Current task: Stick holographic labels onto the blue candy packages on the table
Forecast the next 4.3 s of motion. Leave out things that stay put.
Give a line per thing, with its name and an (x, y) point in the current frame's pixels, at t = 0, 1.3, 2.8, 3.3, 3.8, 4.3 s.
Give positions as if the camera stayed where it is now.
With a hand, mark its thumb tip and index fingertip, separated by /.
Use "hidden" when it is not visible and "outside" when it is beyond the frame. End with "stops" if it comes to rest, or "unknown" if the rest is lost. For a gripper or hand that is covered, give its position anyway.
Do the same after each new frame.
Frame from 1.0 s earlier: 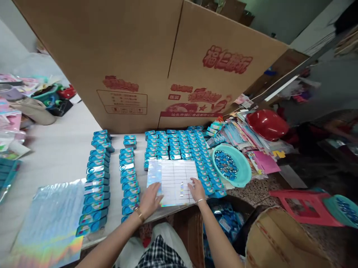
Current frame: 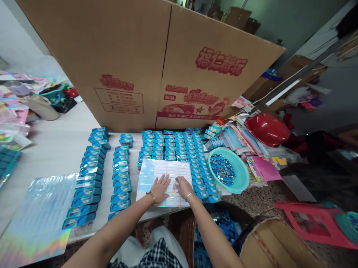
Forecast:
holographic label strip: hidden (172, 189) (77, 196) (79, 195) (84, 193) (84, 193)
right hand: (178, 184)/(176, 182) (176, 188)/(179, 192) (81, 194)/(84, 193) (81, 193)/(82, 192) (114, 188)/(115, 185) (159, 191)/(170, 184)

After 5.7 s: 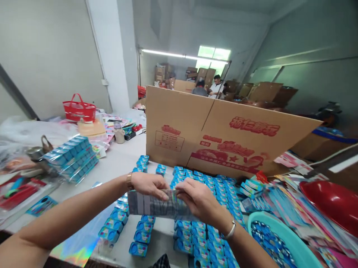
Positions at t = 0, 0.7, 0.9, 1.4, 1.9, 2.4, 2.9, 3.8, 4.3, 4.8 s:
holographic label sheet with white strips: (162, 204) (181, 218) (182, 221) (173, 223) (173, 221) (173, 216) (176, 220) (176, 223) (181, 218) (210, 219)
holographic label strip: hidden hidden hidden hidden hidden hidden hidden hidden (199, 206) (217, 229)
left hand: (168, 206)/(164, 205) (178, 200)/(176, 200) (181, 205)/(183, 204) (181, 205)/(188, 209) (183, 198)/(194, 199) (183, 197)/(194, 195) (186, 197)/(195, 194) (189, 197)/(198, 197) (190, 190)/(197, 190) (198, 189)/(198, 187)
right hand: (180, 194)/(174, 190) (198, 191)/(196, 196) (202, 193)/(200, 196) (190, 200)/(183, 192) (195, 204)/(186, 194) (199, 204)/(188, 196) (202, 214)/(190, 202) (198, 202)/(190, 191) (209, 207)/(202, 206) (226, 219)/(226, 226)

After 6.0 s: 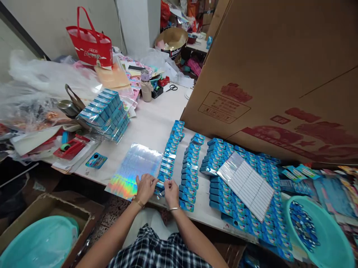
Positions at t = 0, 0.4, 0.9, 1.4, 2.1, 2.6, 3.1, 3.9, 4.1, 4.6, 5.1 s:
holographic label strip: (161, 184) (160, 176) (161, 176) (161, 176) (167, 179) (165, 190) (162, 187) hidden hidden hidden hidden
left hand: (158, 179)/(157, 183) (158, 171)/(158, 176) (159, 171)/(158, 177) (159, 172)/(159, 176) (152, 172)/(152, 173) (164, 188)/(164, 193) (158, 185)/(155, 194) (156, 189)/(143, 187) (157, 189)/(141, 188) (159, 187)/(147, 179) (157, 174)/(150, 168)
right hand: (166, 181)/(166, 185) (166, 175)/(165, 179) (167, 175)/(166, 179) (167, 176)/(166, 177) (169, 178)/(172, 180) (169, 179)/(171, 186) (166, 185)/(169, 186) (164, 195)/(163, 185) (165, 193)/(164, 185) (163, 195)/(162, 200) (160, 189)/(157, 197)

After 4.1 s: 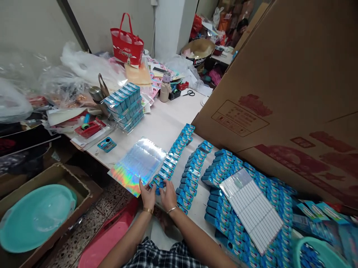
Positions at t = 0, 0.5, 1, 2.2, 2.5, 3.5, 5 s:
holographic label strip: hidden hidden hidden (156, 198) (158, 183) (160, 180) hidden
left hand: (155, 184)/(141, 179) (157, 182)/(148, 172) (158, 169)/(153, 163) unknown
right hand: (162, 189)/(162, 182) (159, 191)/(157, 196) (158, 184)/(154, 192) (161, 196)/(162, 203) (163, 184)/(162, 187) (166, 181)/(166, 181) (243, 211)/(239, 203)

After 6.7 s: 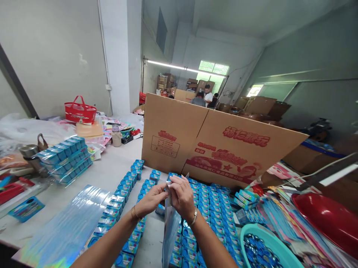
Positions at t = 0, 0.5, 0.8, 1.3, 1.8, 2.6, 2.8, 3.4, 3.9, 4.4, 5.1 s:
holographic label sheet with white strips: (172, 220) (173, 233) (176, 229) (159, 223) (160, 224) (160, 224) (160, 224) (160, 224) (160, 224) (159, 228) (163, 223)
holographic label strip: hidden hidden (180, 210) (145, 226) (117, 244) (100, 241) (93, 240) (93, 240) (97, 237) hidden hidden
left hand: (172, 193)/(177, 191) (184, 195)/(185, 199) (182, 198)/(180, 204) (141, 202)/(143, 204) (115, 238)/(113, 250) (96, 235)/(94, 246) (89, 236)/(88, 242) (89, 236)/(90, 241) (94, 236)/(92, 243) (131, 203)/(131, 197) (159, 199)/(160, 197)
right hand: (173, 189)/(169, 188) (188, 205)/(184, 203) (183, 212)/(182, 210) (151, 223)/(154, 229) (123, 240)/(124, 249) (107, 235)/(107, 244) (102, 235)/(101, 243) (102, 235)/(101, 241) (103, 236)/(104, 234) (170, 208)/(179, 208) (185, 213)/(187, 221)

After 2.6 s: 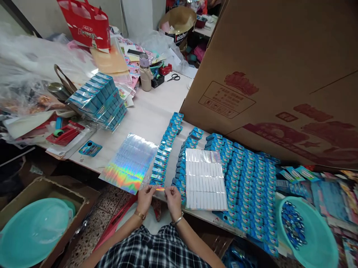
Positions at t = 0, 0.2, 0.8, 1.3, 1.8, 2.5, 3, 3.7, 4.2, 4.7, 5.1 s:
holographic label sheet with white strips: (205, 179) (205, 179) (205, 179) (205, 179) (202, 180) (215, 186) (248, 234) outside outside outside outside
holographic label strip: (160, 189) (153, 186) (152, 183) (154, 181) hidden hidden hidden hidden hidden hidden hidden
left hand: (156, 185)/(156, 190) (149, 182)/(148, 185) (148, 180)/(148, 183) (150, 179)/(149, 181) (182, 164)/(179, 156) (219, 171)/(219, 167) (303, 240)/(304, 235) outside outside outside outside
right hand: (166, 187)/(167, 192) (160, 185)/(160, 189) (159, 183)/(158, 186) (160, 183)/(160, 182) (218, 171)/(225, 171) (244, 186)/(241, 189) (306, 222)/(313, 215) outside outside outside outside

